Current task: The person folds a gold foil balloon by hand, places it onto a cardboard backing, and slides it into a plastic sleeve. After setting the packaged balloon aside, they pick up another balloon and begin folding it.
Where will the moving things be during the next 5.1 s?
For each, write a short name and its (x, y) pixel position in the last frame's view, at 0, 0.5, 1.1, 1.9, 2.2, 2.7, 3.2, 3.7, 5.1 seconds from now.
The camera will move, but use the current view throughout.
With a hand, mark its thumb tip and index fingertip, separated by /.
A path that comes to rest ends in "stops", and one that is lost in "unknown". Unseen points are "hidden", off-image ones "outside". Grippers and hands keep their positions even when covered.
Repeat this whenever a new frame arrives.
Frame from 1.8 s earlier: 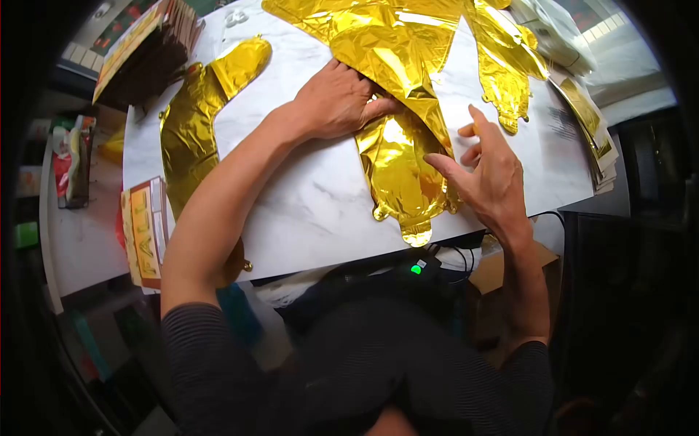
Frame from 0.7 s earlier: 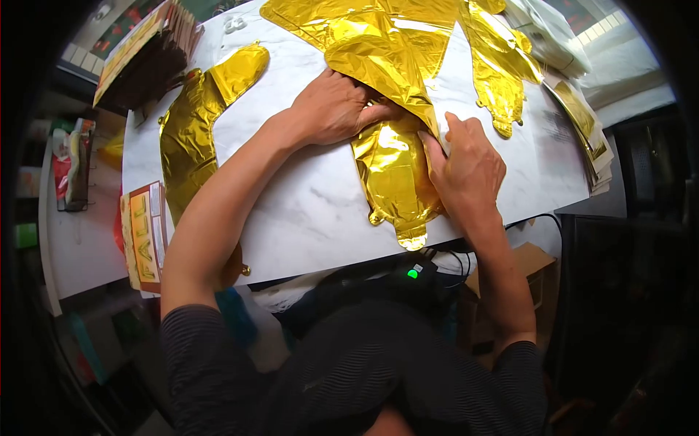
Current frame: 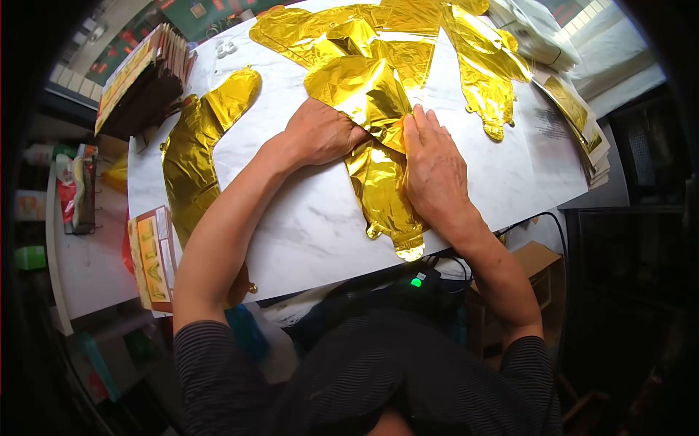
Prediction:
gold foil letter balloon: (380, 147) (380, 144) (401, 149) (405, 146) (404, 134) (385, 147) stops
left hand: (366, 127)/(374, 112) (375, 125)/(382, 95) (381, 125)/(370, 85) (379, 127)/(370, 84) (379, 126)/(371, 82) (377, 126)/(378, 90) (378, 125)/(388, 94) (379, 125)/(382, 92) (365, 152)/(373, 106)
right hand: (410, 152)/(413, 119) (379, 156)/(401, 111) (440, 106)/(445, 89) (441, 78)/(439, 78) (433, 36)/(448, 62) (353, 89)/(362, 84) (418, 107)/(401, 80) (399, 121)/(387, 98) (410, 103)/(395, 83)

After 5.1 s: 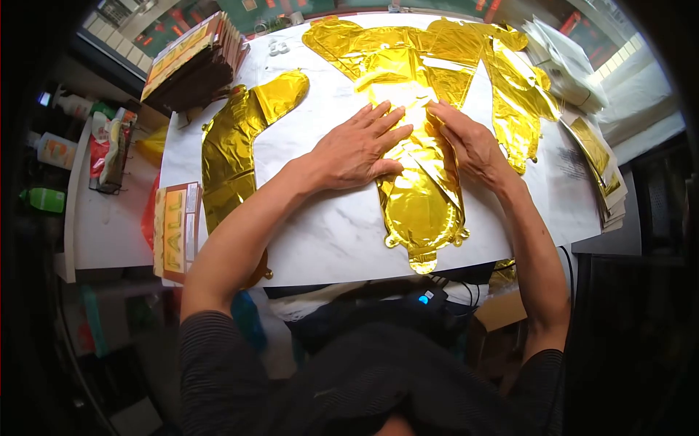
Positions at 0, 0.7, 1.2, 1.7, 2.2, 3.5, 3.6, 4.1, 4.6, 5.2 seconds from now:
gold foil letter balloon: (417, 169) (417, 172) (415, 169) (413, 166) (412, 166) (413, 161) (414, 161) (414, 155) (406, 150) (408, 150)
right hand: (443, 128)/(432, 107) (469, 190)/(441, 164) (496, 261)/(470, 247) (401, 231)/(375, 211) (461, 196)/(424, 166) (429, 149)/(412, 130) (429, 149)/(414, 133) (426, 157)/(413, 148) stops

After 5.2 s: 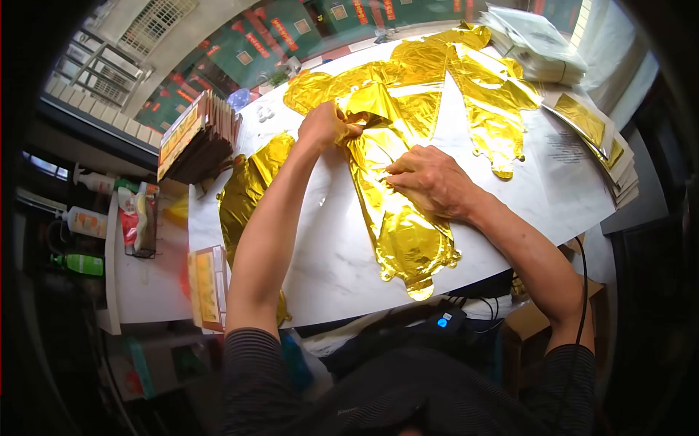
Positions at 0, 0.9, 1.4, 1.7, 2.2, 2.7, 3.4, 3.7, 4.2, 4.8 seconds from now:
left hand: (359, 134)/(337, 119) (346, 117)/(339, 118) (355, 124)/(343, 128) (355, 111)/(350, 111) (373, 120)/(365, 113) (378, 117)/(361, 123) (364, 131)/(359, 108) (378, 185)/(381, 162) (379, 218)/(371, 175) (379, 228)/(380, 180)

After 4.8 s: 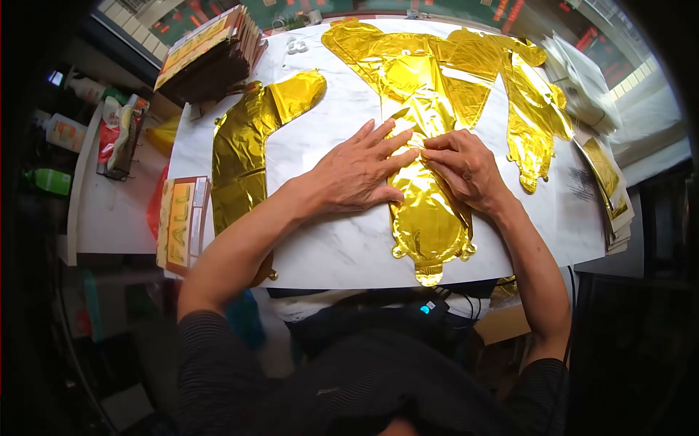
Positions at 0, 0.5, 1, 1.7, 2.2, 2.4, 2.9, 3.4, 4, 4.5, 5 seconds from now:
gold foil letter balloon: (424, 163) (427, 168) (429, 168) (427, 199) (428, 135) (426, 136) (423, 138) (421, 133) (421, 153) (421, 161) (417, 165)
right hand: (435, 165)/(427, 153) (501, 194)/(482, 184) (466, 171)/(459, 153) (459, 218)/(451, 206) (443, 155)/(444, 165) (442, 147)/(452, 169) (460, 180)/(457, 153) (454, 172)/(457, 161) (451, 189)/(456, 177) (453, 198)/(457, 184) (452, 198)/(460, 175)

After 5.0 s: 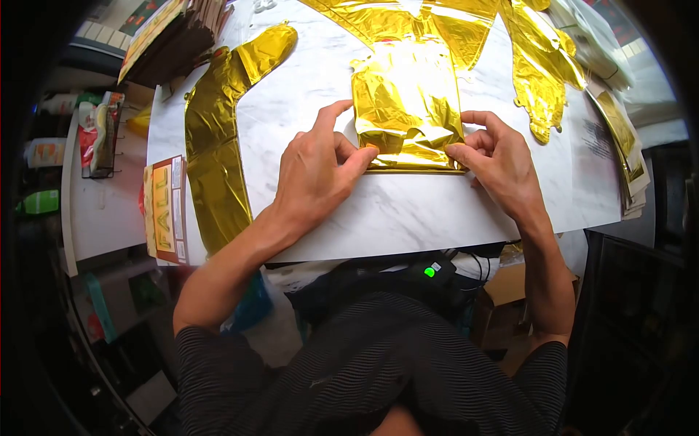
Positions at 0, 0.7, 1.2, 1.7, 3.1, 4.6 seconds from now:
gold foil letter balloon: (407, 111) (410, 106) (412, 106) (415, 103) (421, 106) (414, 105)
left hand: (370, 154)/(349, 110) (369, 150)/(354, 103) (372, 150)/(359, 109) (375, 142)/(374, 106) (412, 186)/(440, 117) (416, 180)/(445, 122)
right hand: (453, 147)/(460, 122) (456, 146)/(464, 119) (456, 145)/(465, 120) (456, 146)/(465, 120) (503, 159)/(482, 125) (460, 120)/(468, 129)

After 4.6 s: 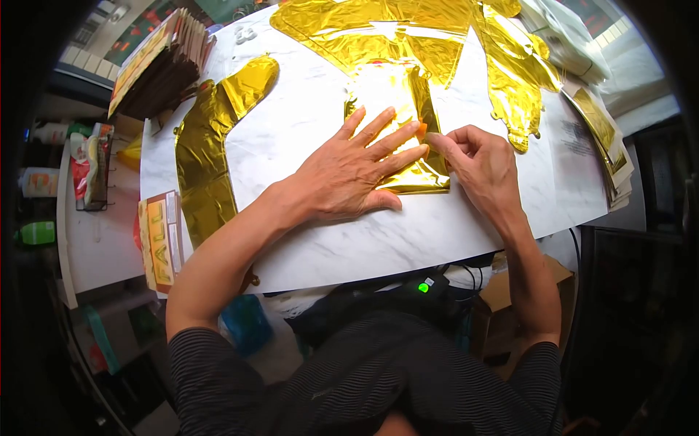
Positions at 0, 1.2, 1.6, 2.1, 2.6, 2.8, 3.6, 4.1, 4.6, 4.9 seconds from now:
right hand: (439, 141)/(448, 148) (473, 159)/(457, 140) (478, 179)/(454, 156) (448, 211)/(449, 160) (443, 217)/(442, 164) (441, 213)/(444, 167) (441, 216)/(444, 167) (435, 240)/(439, 180) (445, 228)/(445, 186) (461, 167)/(441, 139)

